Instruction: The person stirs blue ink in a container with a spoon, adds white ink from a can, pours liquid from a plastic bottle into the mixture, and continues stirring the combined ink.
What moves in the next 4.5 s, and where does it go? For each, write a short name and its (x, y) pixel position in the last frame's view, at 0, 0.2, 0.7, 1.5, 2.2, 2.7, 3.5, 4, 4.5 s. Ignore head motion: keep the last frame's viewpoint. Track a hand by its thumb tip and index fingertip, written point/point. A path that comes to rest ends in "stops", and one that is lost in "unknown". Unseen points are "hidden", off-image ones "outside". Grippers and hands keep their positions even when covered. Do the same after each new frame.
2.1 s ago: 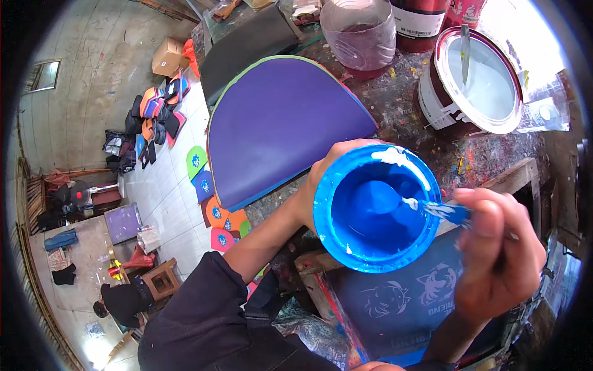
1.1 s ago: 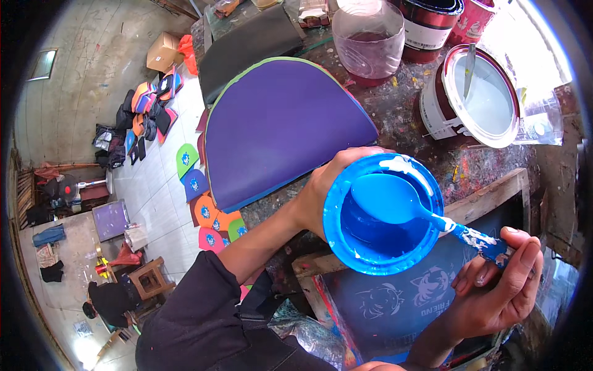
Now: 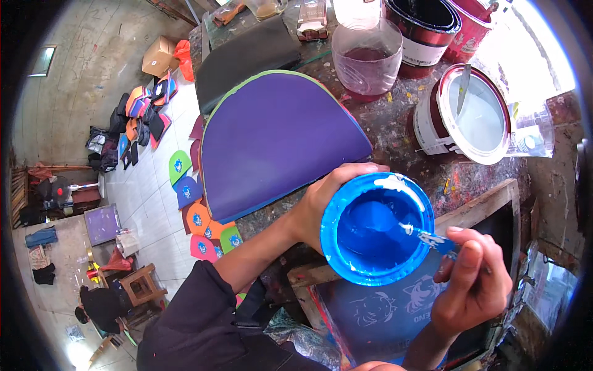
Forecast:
blue ink container: (377, 228) (377, 230) (381, 231) (380, 231) (380, 232) (376, 224) (381, 245) stops
blue ink-coated spoon: (411, 231) (400, 233) (440, 251) (442, 247) (385, 240) (389, 225) (403, 234) stops
dark red can of white ink: (461, 116) (461, 116) (461, 116) (461, 116) (461, 116) (461, 116) (461, 116) (495, 71) (329, 91)
metal spoon with white ink: (462, 91) (462, 91) (462, 91) (462, 91) (462, 91) (462, 91) (462, 91) (508, 45) (343, 50)
left hand: (362, 260)/(368, 168) (367, 236)/(372, 172) (370, 260)/(380, 172) unknown
right hand: (464, 242)/(454, 233) (432, 235)/(431, 229) (530, 261)/(499, 261) (528, 263)/(496, 262) (403, 259)/(422, 239) (402, 228)/(410, 221) (452, 124)/(509, 80) unknown

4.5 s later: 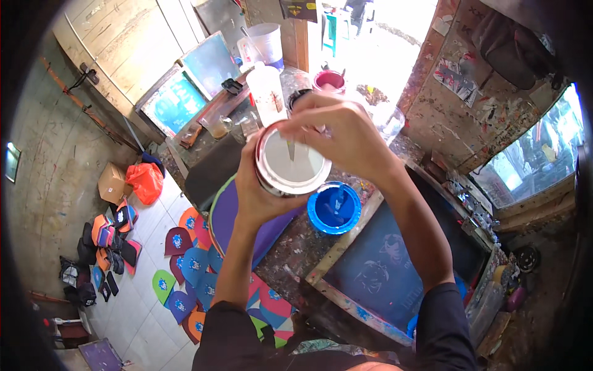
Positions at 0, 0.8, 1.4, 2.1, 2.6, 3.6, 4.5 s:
dark red can of white ink: (291, 162) (299, 182) (311, 182) (295, 178) stops
metal spoon with white ink: (291, 148) (308, 185) (340, 185) (351, 183) (362, 192) (362, 194) (365, 190)
left hand: (314, 188)/(268, 128) (312, 204)/(274, 151) (314, 199)/(290, 152) (304, 194)/(281, 150) (297, 189)/(271, 142) (299, 190)/(273, 143) (302, 191)/(280, 142)
right hand: (291, 140)/(287, 126) (309, 193)/(307, 181) (363, 172)/(353, 176) (394, 168)/(379, 174) (402, 183)/(391, 182) (396, 188)/(387, 184) (401, 182)/(392, 179)

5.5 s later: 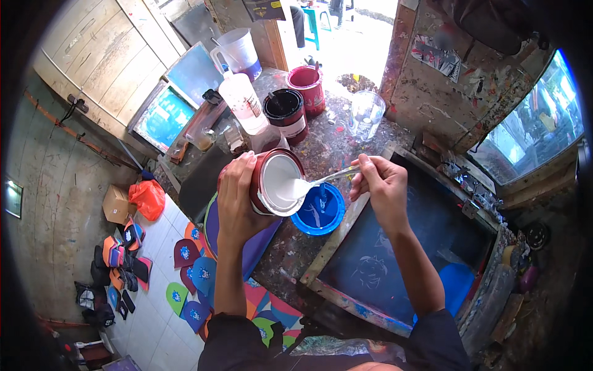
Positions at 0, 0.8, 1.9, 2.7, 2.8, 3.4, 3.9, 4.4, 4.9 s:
dark red can of white ink: (275, 183) hidden (273, 181) (275, 182) (271, 182) (264, 178) (275, 182) (263, 173) (307, 134)
metal spoon with white ink: (324, 179) (344, 188) (336, 171) (321, 176) (326, 177) (344, 182) (267, 177) (272, 156) (314, 121)
right hand: (363, 155)/(351, 165) (377, 166)/(367, 170) (375, 152)/(362, 153) (352, 149)/(339, 162) (366, 148)/(353, 161) (379, 156)/(367, 165) (263, 153)/(262, 151) (285, 133)/(301, 128) (324, 188)/(326, 179)

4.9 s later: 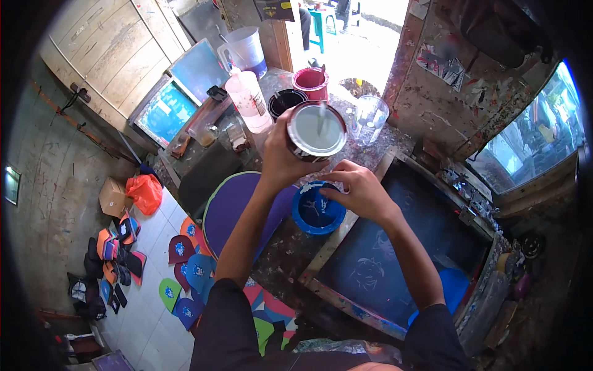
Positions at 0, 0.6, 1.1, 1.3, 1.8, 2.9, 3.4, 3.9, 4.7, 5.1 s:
blue ink-coated spoon: (324, 198) (316, 208) (324, 198) (324, 198) (320, 211) (317, 207) (318, 211) (315, 200) (310, 214) (321, 210)
dark red can of white ink: (315, 134) (329, 139) (328, 145) stops
metal spoon with white ink: (322, 121) (329, 125) (324, 135) stops
left hand: (327, 158)/(294, 108) (346, 161)/(314, 115) (341, 171)/(313, 123) (311, 169)/(295, 142) (333, 241)/(305, 192) stops
right hand: (327, 188)/(328, 179) (316, 219)/(315, 211) (320, 196)/(323, 196) (321, 196)/(326, 196) (322, 199)/(324, 197) (317, 197)/(321, 195) (318, 199)/(321, 198) (315, 204)/(317, 204) stops

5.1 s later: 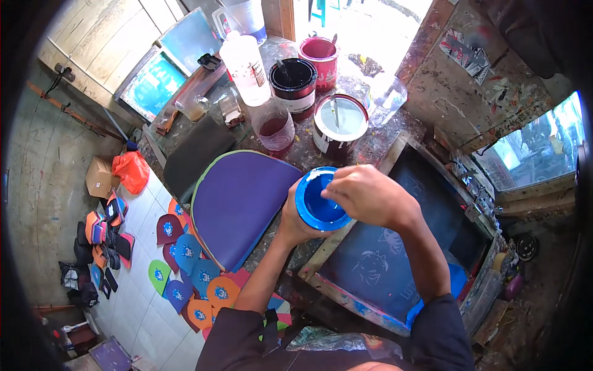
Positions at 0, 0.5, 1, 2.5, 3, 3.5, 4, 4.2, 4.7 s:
blue ink-coated spoon: (328, 199) (328, 200) (325, 201) (317, 194) (318, 189) (324, 184) (330, 187) stops

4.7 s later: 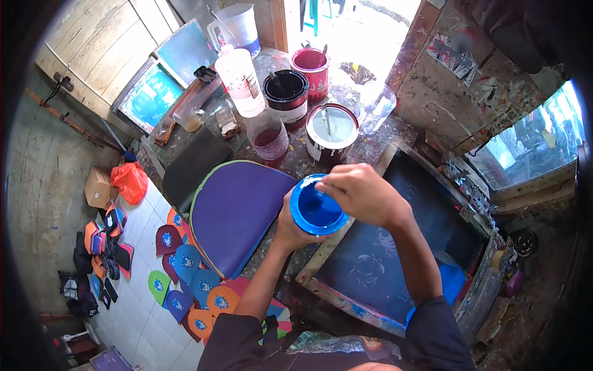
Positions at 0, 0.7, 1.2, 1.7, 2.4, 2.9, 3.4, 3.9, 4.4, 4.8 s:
blue ink-coated spoon: (321, 192) (321, 192) (323, 199) (329, 205) (333, 198) (347, 186) (348, 189) (346, 190) stops
right hand: (319, 192)/(322, 193) (320, 197)/(321, 194) (320, 197)/(322, 196) (324, 200)/(324, 196) (337, 186)/(341, 188) (379, 158)/(372, 165) (384, 152)/(373, 165) (382, 154)/(369, 169) stops

